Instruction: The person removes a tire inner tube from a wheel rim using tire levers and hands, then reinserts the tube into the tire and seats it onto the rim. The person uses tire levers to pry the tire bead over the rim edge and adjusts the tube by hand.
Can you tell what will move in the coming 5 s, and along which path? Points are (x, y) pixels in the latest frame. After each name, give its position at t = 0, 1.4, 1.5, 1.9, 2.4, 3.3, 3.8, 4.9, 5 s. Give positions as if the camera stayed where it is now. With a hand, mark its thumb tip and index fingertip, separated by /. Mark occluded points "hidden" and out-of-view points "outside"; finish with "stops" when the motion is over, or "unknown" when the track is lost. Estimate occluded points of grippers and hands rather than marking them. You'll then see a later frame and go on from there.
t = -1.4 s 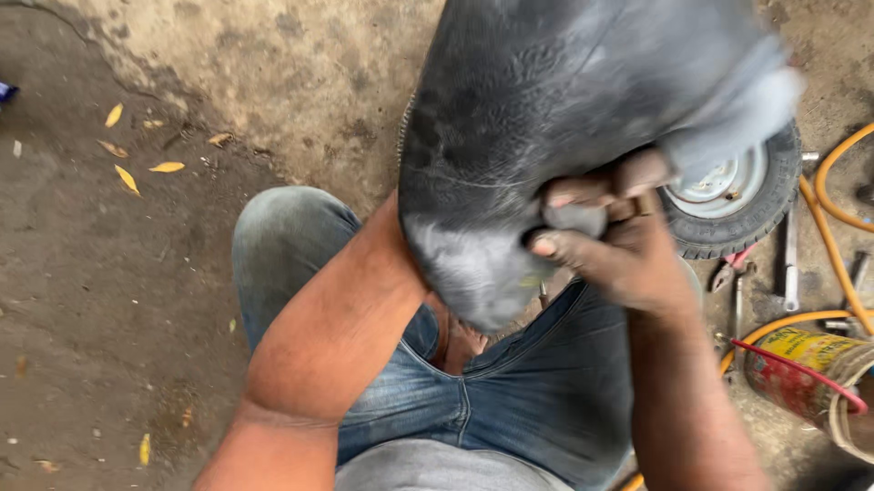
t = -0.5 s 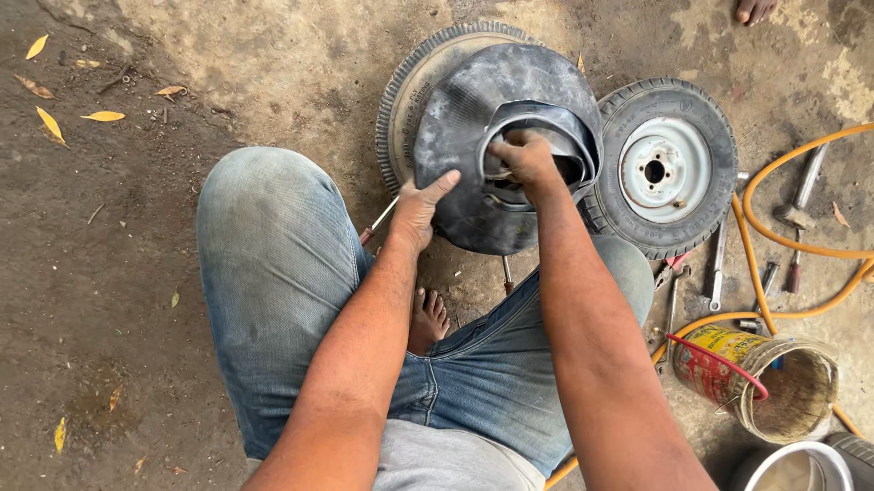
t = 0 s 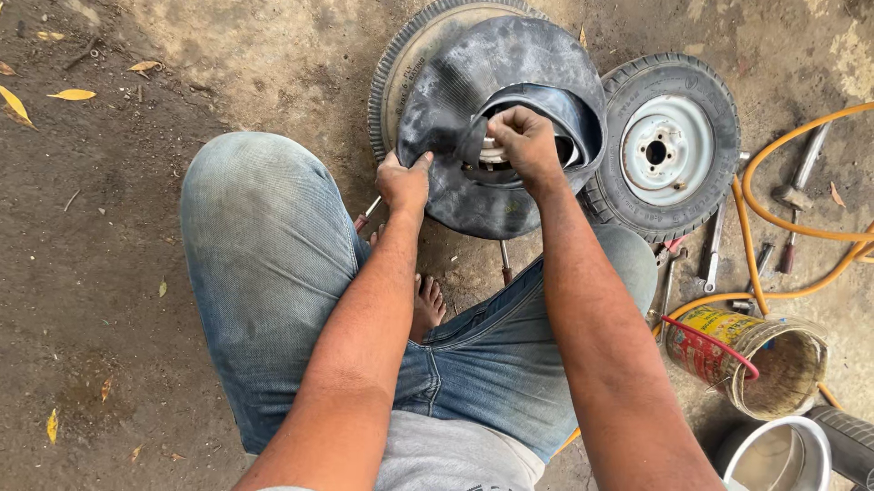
black rubber inner tube: (500, 125) (496, 115) (498, 115) (499, 121) (500, 127) (500, 123) (501, 127) (456, 116) (458, 116)
left hand: (433, 149)/(415, 148) (388, 111)/(443, 106) (381, 112)/(427, 106) (442, 133)/(432, 131) (437, 127)/(422, 114) (444, 121)/(438, 107) (427, 113)/(401, 113) (411, 123)/(416, 135) (411, 123)/(418, 134)
right hand: (483, 125)/(488, 132) (490, 171)/(491, 152) (486, 174)/(488, 157) (458, 162)/(479, 128) (470, 108)/(477, 102) (485, 127)/(474, 127) (433, 168)/(452, 133) (429, 169)/(444, 150) (424, 168)/(441, 148)

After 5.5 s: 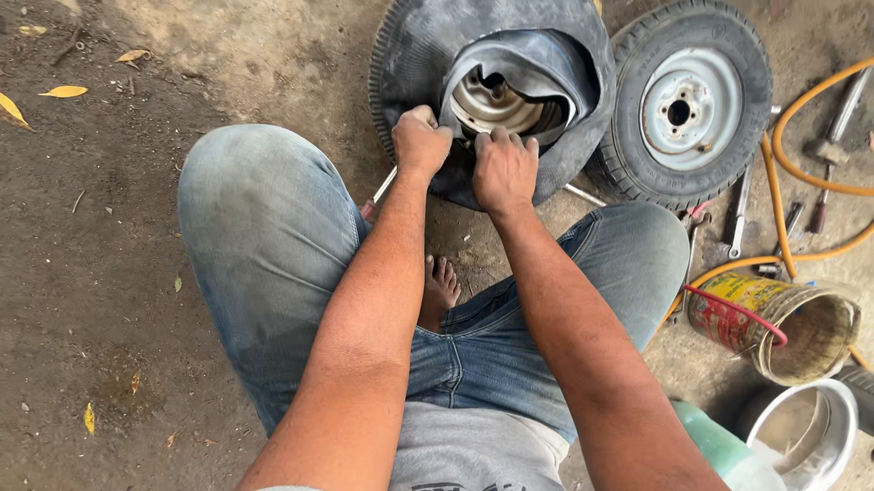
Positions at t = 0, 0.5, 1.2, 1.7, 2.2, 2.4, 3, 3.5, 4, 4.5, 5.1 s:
black rubber inner tube: (496, 93) (494, 89) (502, 89) (497, 84) (497, 79) (498, 79) (503, 84) (509, 79) (508, 82) (511, 81) (507, 87)
left hand: (447, 120)/(437, 126) (449, 138)/(428, 148) (455, 126)/(441, 147) (455, 130)/(438, 154) (456, 129)/(434, 157) (455, 130)/(432, 158) (460, 131)/(429, 154) (462, 128)/(444, 147) (456, 134)/(445, 151) (451, 138)/(446, 149) (452, 141)/(447, 149)
right hand: (488, 146)/(488, 146) (452, 127)/(477, 111) (460, 134)/(465, 126) (480, 150)/(495, 134) (462, 165)/(470, 131) (459, 176)/(470, 134) (456, 175)/(472, 137) (455, 157)/(466, 135) (447, 162)/(459, 137) (456, 151)/(458, 134) (541, 124)/(536, 127)

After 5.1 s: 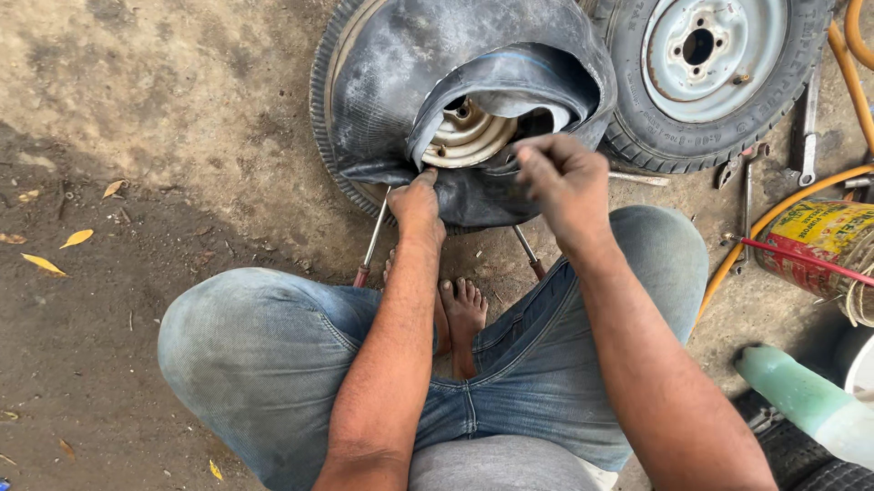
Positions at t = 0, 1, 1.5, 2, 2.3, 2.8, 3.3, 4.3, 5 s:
black rubber inner tube: (472, 98) (471, 106) (473, 95) (468, 85) (463, 80) (479, 105) stops
red-handled tire lever: (373, 241) (373, 241) (373, 241) (373, 241) (373, 241) (373, 241) (486, 219) (759, 165) (684, 299)
red-handled tire lever: (530, 254) (530, 254) (530, 254) (588, 263) (615, 267) (627, 213) hidden hidden hidden
left hand: (433, 164)/(432, 169) (450, 163)/(445, 162) (451, 146)/(449, 149) (449, 132)/(439, 131) (446, 129)/(439, 127) (412, 198)/(397, 165) (383, 288)/(386, 272) outside/(591, 437) (445, 384)/(434, 347)
right hand: (515, 150)/(510, 151) (494, 137)/(493, 142) (694, 178)/(685, 170) (549, 281)/(550, 271) (600, 316)/(606, 319) (541, 295)/(540, 292) (581, 183)/(579, 184) (611, 178)/(628, 170) (646, 273)/(650, 262)

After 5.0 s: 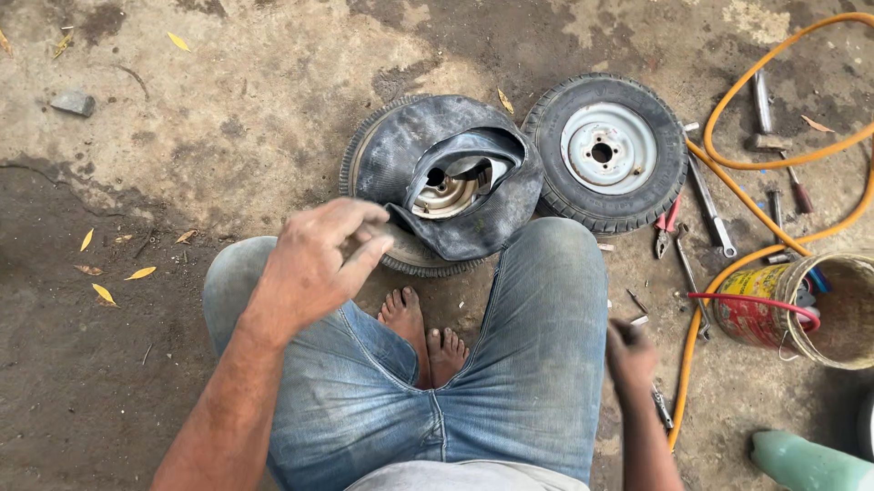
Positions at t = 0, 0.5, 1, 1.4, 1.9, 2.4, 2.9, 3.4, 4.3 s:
black rubber inner tube: (448, 175) (452, 176) (455, 188) (456, 186) (448, 183) (371, 56) (405, 98) (390, 115) (416, 124)
dusty tire on beige rim: (437, 187) (437, 187) (443, 183) (442, 183) (439, 182) (398, 103) (415, 138) (410, 145) (417, 150)
red-handled tire lever: (631, 325) (587, 316) (550, 309) (550, 309) (550, 309) (550, 309) (550, 309) (550, 309) hidden
left hand: (389, 238)/(384, 217) (409, 164)/(390, 146) (391, 159)/(370, 136) (403, 148)/(385, 137) (375, 133)/(348, 114) (417, 85)/(387, 60) (435, 130)/(414, 129) (415, 112)/(397, 122) (408, 78)/(402, 90)
right hand: (606, 322)/(610, 318) (612, 62)/(601, 57) (538, 209)/(512, 211) (538, 206)/(511, 212) (530, 202)/(501, 204) (454, 138)/(441, 145) (514, 136)/(484, 147) (495, 148)/(483, 154) (520, 140)/(505, 176)

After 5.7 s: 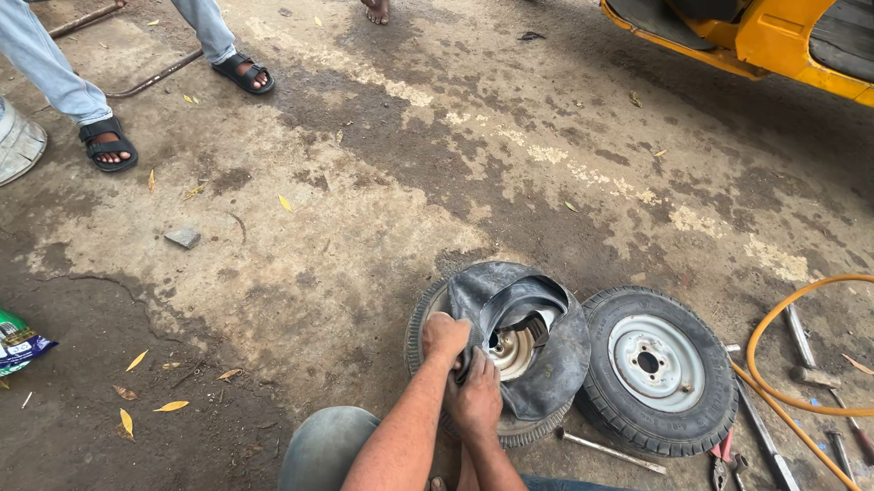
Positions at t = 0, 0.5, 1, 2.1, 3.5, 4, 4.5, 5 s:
black rubber inner tube: (516, 338) (522, 331) (525, 329) (517, 337) (456, 318) (461, 336) (479, 328) (499, 326)
dusty tire on beige rim: (494, 357) (499, 351) (500, 348) (503, 357) (466, 357) (471, 365) (473, 354) (473, 354)
left hand: (466, 317)/(458, 330) (435, 318)/(420, 322) (440, 332)/(402, 341) (481, 340)/(481, 335) (463, 342)/(448, 333) (477, 348)/(472, 341) (499, 369)/(505, 367) (436, 374)/(437, 367)
right hand: (449, 372)/(475, 350) (467, 354)/(476, 356) (472, 354)/(493, 361) (587, 375)/(582, 386) (557, 372)/(521, 363) (570, 380)/(543, 377) (536, 323)/(534, 321) (442, 387)/(459, 382)

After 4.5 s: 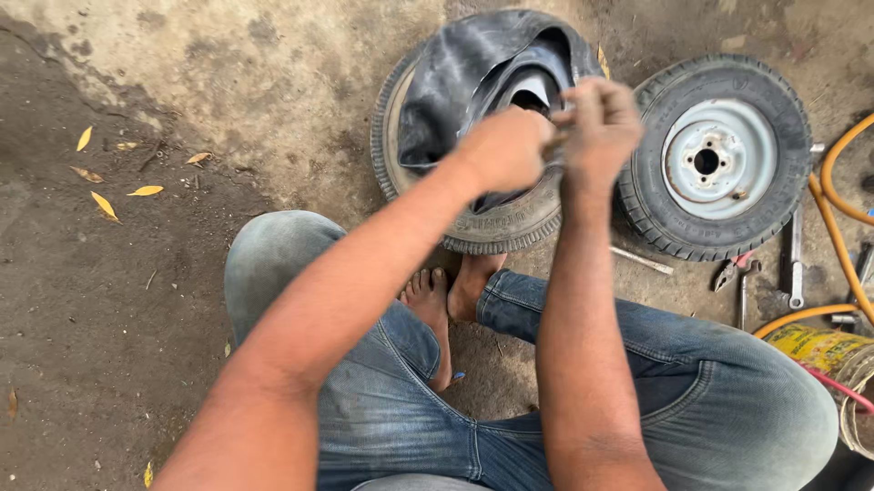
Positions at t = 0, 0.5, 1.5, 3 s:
black rubber inner tube: (494, 102) (523, 99) (527, 98) (531, 125)
dusty tire on beige rim: (481, 139) (481, 139) (476, 130) (506, 157)
left hand: (515, 158)/(523, 156) (436, 159)/(437, 151) (454, 131)/(454, 127) (403, 160)/(393, 173)
right hand: (578, 97)/(574, 94) (442, 176)/(463, 170) (463, 127)/(472, 137) (448, 153)/(485, 147)

